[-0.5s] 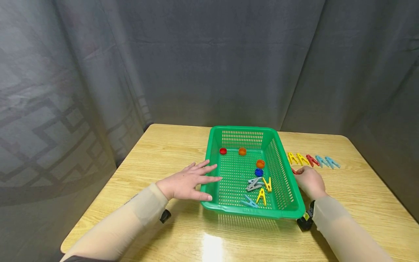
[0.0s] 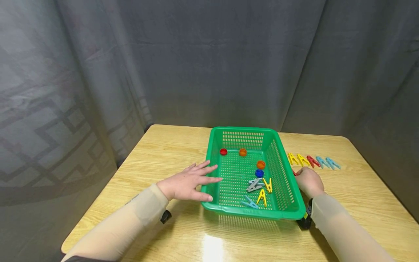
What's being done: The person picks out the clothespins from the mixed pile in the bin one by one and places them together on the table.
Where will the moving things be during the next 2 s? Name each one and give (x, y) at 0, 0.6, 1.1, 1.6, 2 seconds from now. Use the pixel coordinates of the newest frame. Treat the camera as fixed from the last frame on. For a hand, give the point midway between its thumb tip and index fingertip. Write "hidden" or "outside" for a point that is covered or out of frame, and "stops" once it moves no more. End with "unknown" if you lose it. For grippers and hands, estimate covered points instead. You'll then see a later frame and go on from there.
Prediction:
right hand: (299, 179) (303, 177) (312, 163) (294, 146) (266, 147)

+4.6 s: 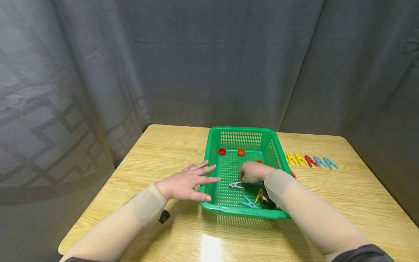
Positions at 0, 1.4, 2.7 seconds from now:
gray clothespin: (236, 185) (234, 179) (239, 161)
right hand: (244, 184) (241, 183) (246, 165)

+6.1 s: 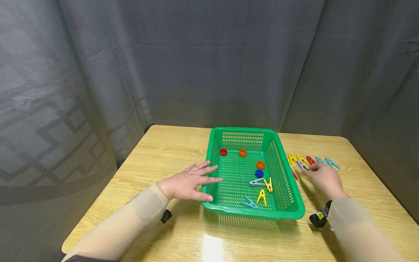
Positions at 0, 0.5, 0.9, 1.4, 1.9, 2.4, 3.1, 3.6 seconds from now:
gray clothespin: (303, 166) (300, 171) stops
right hand: (311, 172) (309, 177) (308, 178) (307, 178) (310, 174) (313, 160) (306, 141) (283, 135)

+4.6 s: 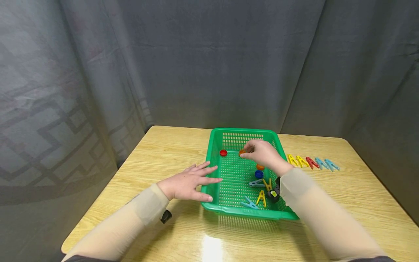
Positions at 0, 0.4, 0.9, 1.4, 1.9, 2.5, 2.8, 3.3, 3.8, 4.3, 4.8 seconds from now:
pale blue clothespin: (257, 183) (257, 183) (257, 183) (251, 184) (246, 181) (243, 181) (245, 180) (244, 180) (240, 177) (240, 177) (237, 168)
right hand: (245, 155) (244, 162) (248, 177) (258, 185) (252, 183) (248, 184) (258, 184) (253, 187) (249, 181) (247, 178) (242, 170)

